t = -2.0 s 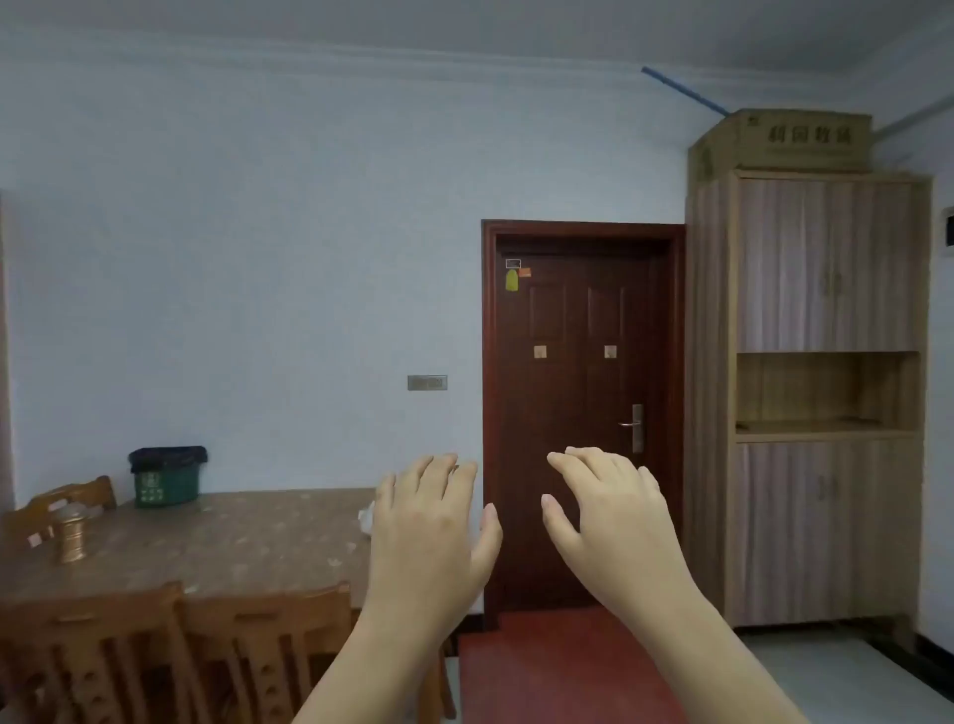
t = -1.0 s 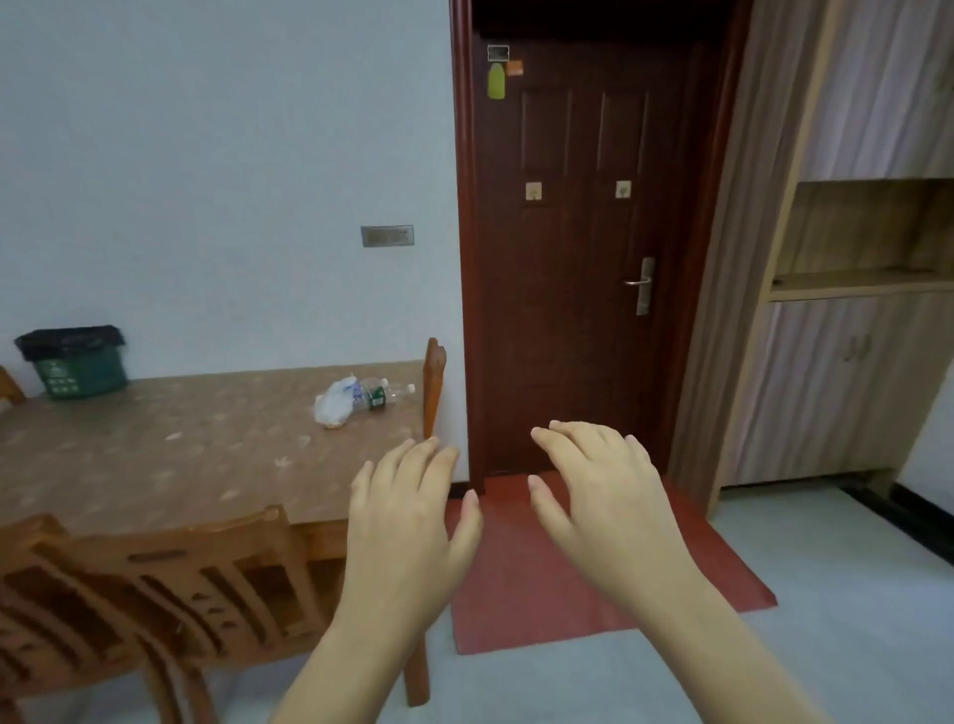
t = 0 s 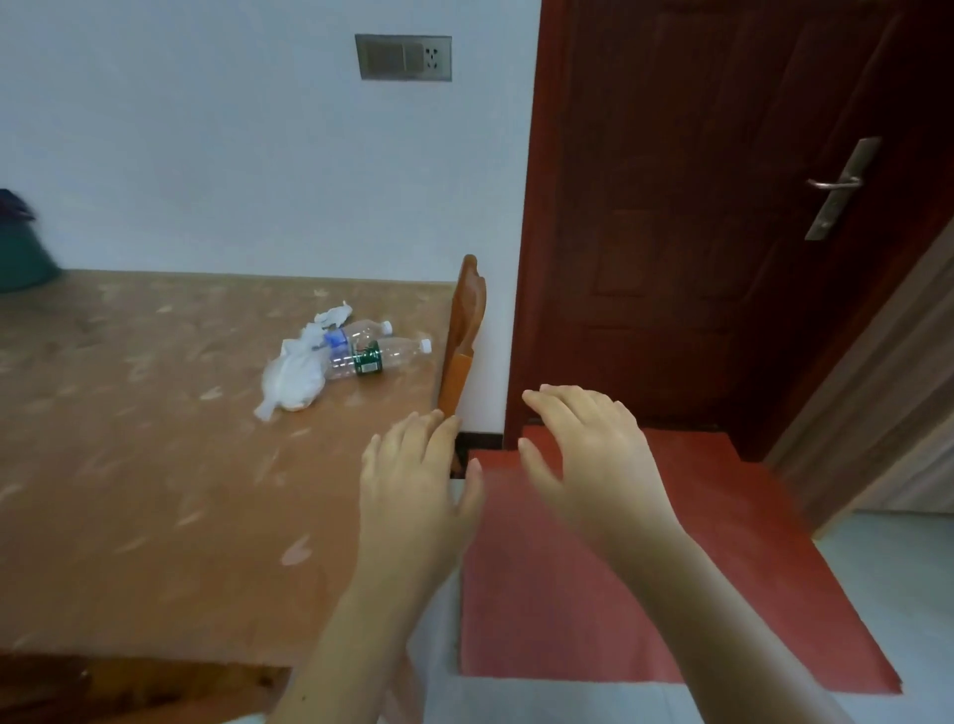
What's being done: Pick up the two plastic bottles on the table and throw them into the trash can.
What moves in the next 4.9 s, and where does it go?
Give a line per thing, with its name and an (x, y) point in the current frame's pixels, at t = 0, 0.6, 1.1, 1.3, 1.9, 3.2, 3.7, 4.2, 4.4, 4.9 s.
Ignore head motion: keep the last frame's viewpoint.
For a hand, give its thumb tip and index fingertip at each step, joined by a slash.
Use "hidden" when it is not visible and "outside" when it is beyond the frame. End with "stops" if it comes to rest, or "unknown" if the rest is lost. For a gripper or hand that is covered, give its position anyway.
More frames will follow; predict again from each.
clear plastic bottle with green label: (373, 358) (373, 358) (373, 358) (373, 358) (377, 358) (376, 348) (371, 458) outside outside hidden
clear plastic bottle with blue label: (344, 339) (344, 339) (344, 339) (344, 339) (333, 339) (347, 276) (341, 363) (257, 609) outside outside
left hand: (466, 470)/(453, 429) (452, 342)/(438, 322) (392, 346)/(376, 328) (392, 352)/(370, 334) (396, 366)/(367, 350) (400, 348)/(359, 340) (405, 450)/(358, 464) (356, 681)/outside outside unknown
right hand: (526, 442)/(529, 400) (487, 301)/(482, 283) (411, 299)/(405, 289) (395, 301)/(387, 294) (361, 332)/(344, 321) (373, 284)/(359, 267) (380, 362)/(349, 342) (323, 572)/(263, 556) (211, 693)/(135, 681) outside

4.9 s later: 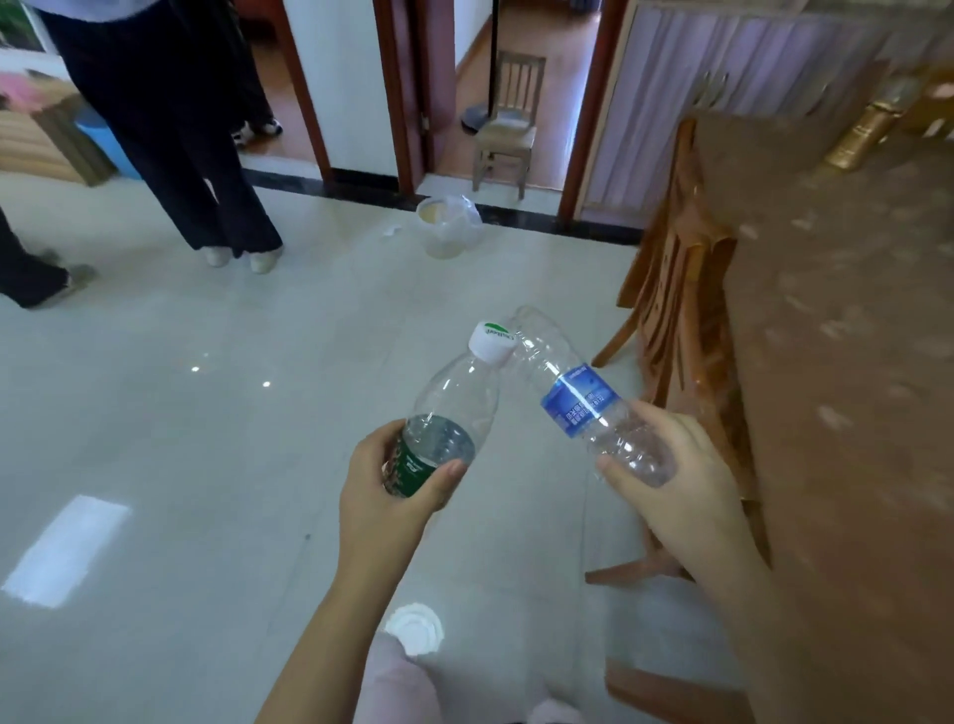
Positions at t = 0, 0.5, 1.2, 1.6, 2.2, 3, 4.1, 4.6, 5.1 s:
clear plastic bottle with green label: (446, 422) (373, 237) (489, 42) outside outside outside outside outside outside
clear plastic bottle with blue label: (578, 399) (465, 236) (549, 57) outside outside outside outside outside outside
left hand: (459, 470)/(422, 424) (375, 270)/(360, 246) (487, 62)/(479, 55) (511, 1)/outside outside outside outside outside outside
right hand: (597, 461)/(623, 405) (472, 277)/(506, 240) (548, 85)/(572, 68) (558, 23)/(580, 5) outside outside outside outside outside

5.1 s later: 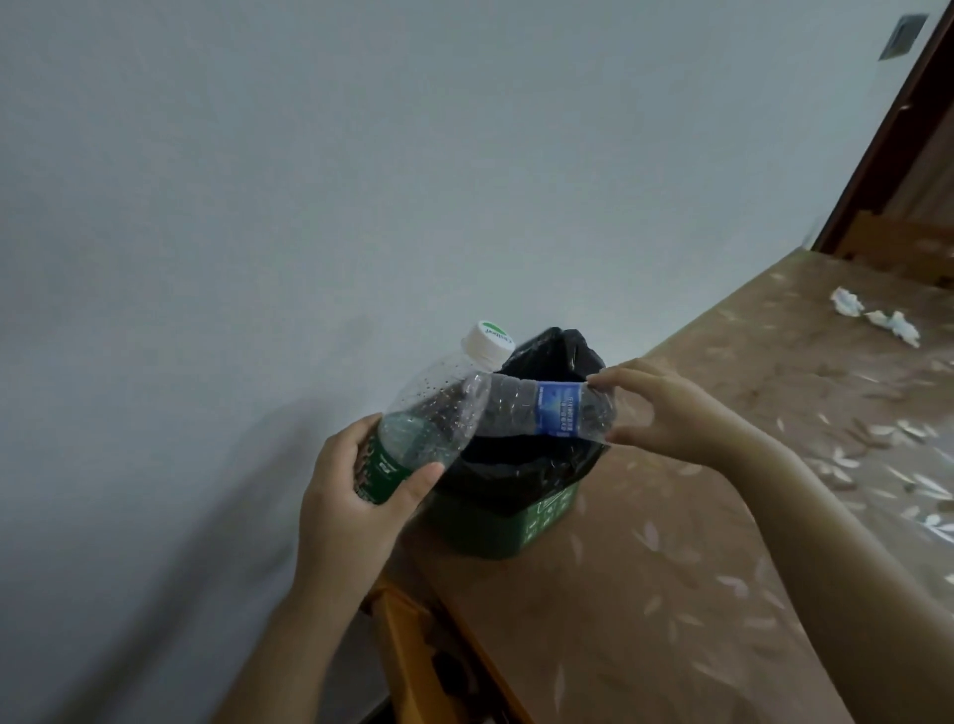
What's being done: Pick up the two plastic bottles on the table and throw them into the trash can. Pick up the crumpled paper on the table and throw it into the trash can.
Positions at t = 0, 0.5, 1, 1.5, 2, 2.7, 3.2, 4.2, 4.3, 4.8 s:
clear plastic bottle with green label: (422, 427) (415, 405) (444, 378) (484, 386) (506, 406) (524, 410) (524, 410) hidden hidden hidden
clear plastic bottle with blue label: (546, 409) (522, 409) (496, 435) (496, 435) hidden hidden hidden hidden hidden hidden
left hand: (436, 471)/(390, 414) (426, 448)/(385, 398) (446, 414)/(415, 367) (502, 416)/(461, 371) (537, 412)/(501, 367) (520, 449)/(514, 420) (600, 585)/(612, 546) unknown
right hand: (605, 434)/(584, 378) (574, 411)/(541, 366) (570, 437)/(569, 397) (569, 456)/(577, 425) (567, 456)/(576, 429) (564, 479)/(578, 448) (631, 644)/(669, 604) unknown

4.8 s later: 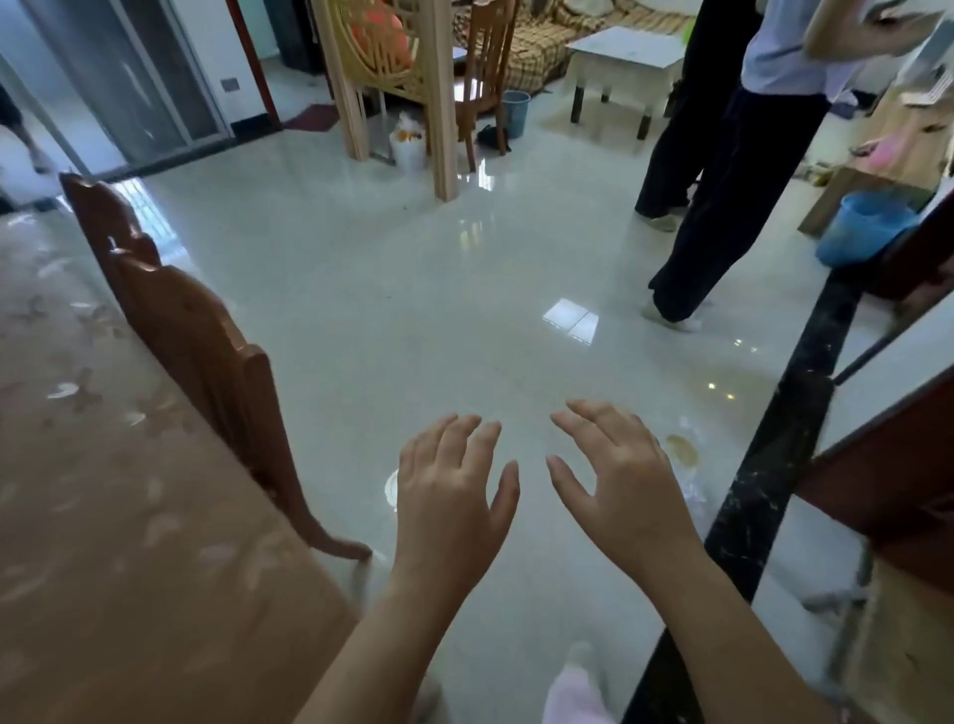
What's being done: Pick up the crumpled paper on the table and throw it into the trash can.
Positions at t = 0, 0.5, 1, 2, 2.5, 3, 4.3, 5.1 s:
left hand: (503, 459)/(485, 430) (541, 255)/(517, 250) (390, 157)/(373, 159) (219, 79)/(202, 77) (93, 66)/(75, 62) outside outside outside
right hand: (551, 459)/(557, 415) (571, 258)/(566, 231) (416, 160)/(410, 141) (233, 73)/(222, 61) (105, 61)/(93, 52) (2, 58)/outside outside outside

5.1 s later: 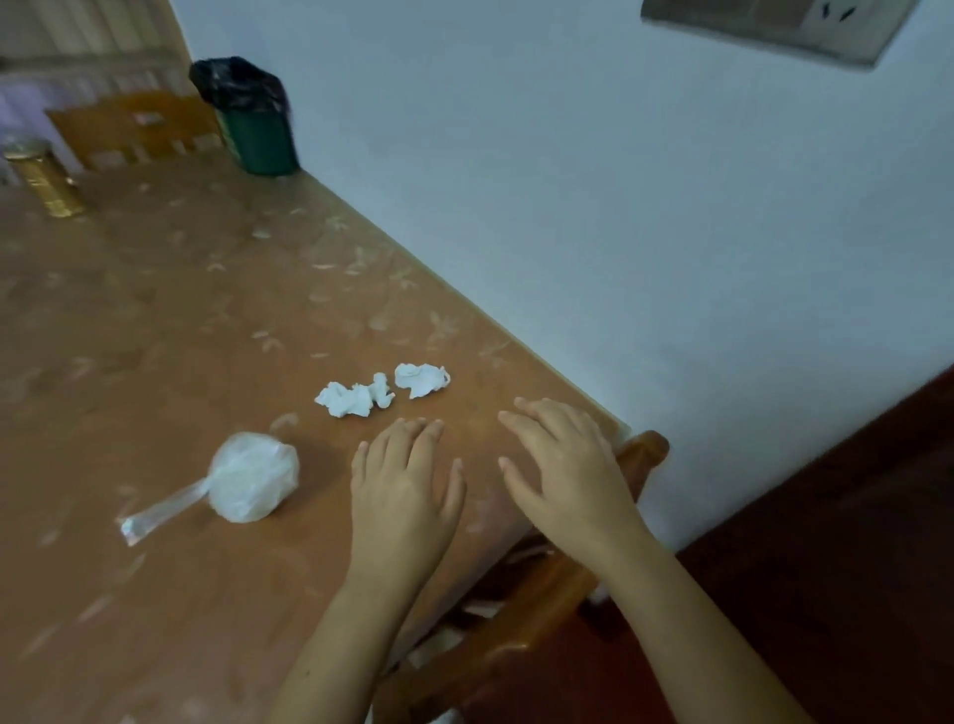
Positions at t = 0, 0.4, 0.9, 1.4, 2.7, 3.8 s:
crumpled white paper wad: (344, 399) (344, 399) (344, 399) (346, 397) (380, 456) hidden
crumpled white paper wad: (422, 379) (422, 379) (422, 379) (409, 383) (419, 409) outside
left hand: (449, 474)/(434, 433) (400, 430)/(381, 404) (372, 415)/(354, 395) (371, 409)/(358, 397) (371, 455)/(380, 451) unknown
right hand: (505, 457)/(503, 414) (445, 395)/(438, 370) (420, 383)/(414, 364) (408, 394)/(403, 372) (414, 413)/(406, 407) unknown

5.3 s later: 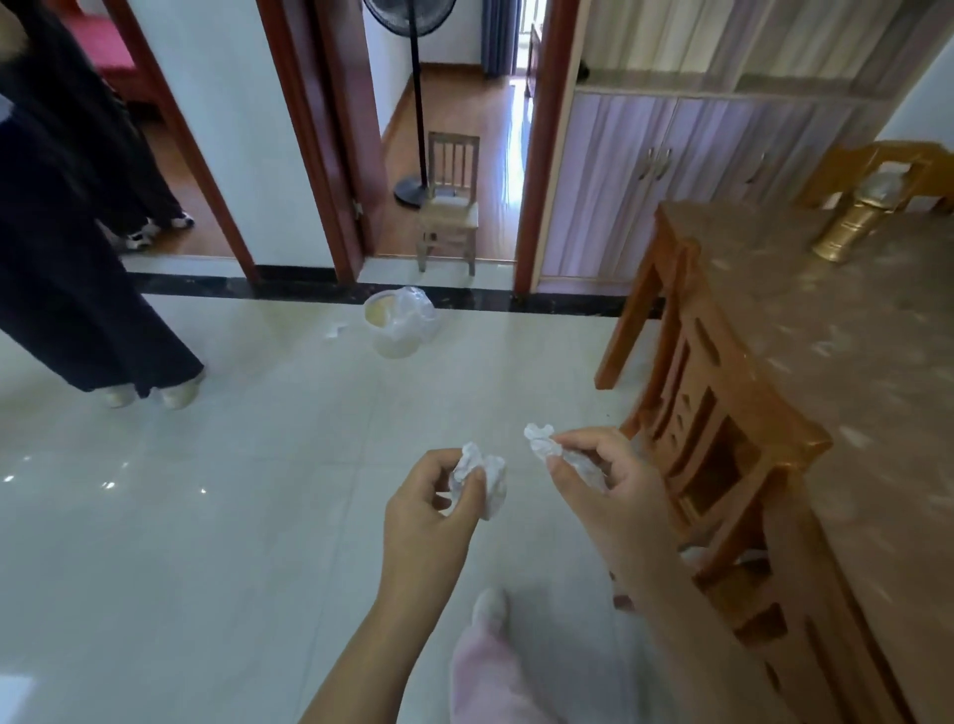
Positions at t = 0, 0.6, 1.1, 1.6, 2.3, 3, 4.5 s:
crumpled white paper wad: (477, 479) (514, 217) (504, 112) (613, 77) (708, 51) (854, 57) outside
crumpled white paper wad: (563, 454) (573, 198) (540, 92) (646, 71) (735, 38) (880, 47) outside
left hand: (477, 468)/(486, 472) (513, 218)/(520, 208) (508, 114)/(510, 105) (614, 80)/(617, 70) (708, 54)/(713, 43) (857, 57)/(861, 54) outside
right hand: (545, 456)/(551, 447) (562, 205)/(568, 190) (535, 93)/(537, 87) (642, 76)/(643, 66) (733, 40)/(736, 34) (879, 43)/(881, 48) outside

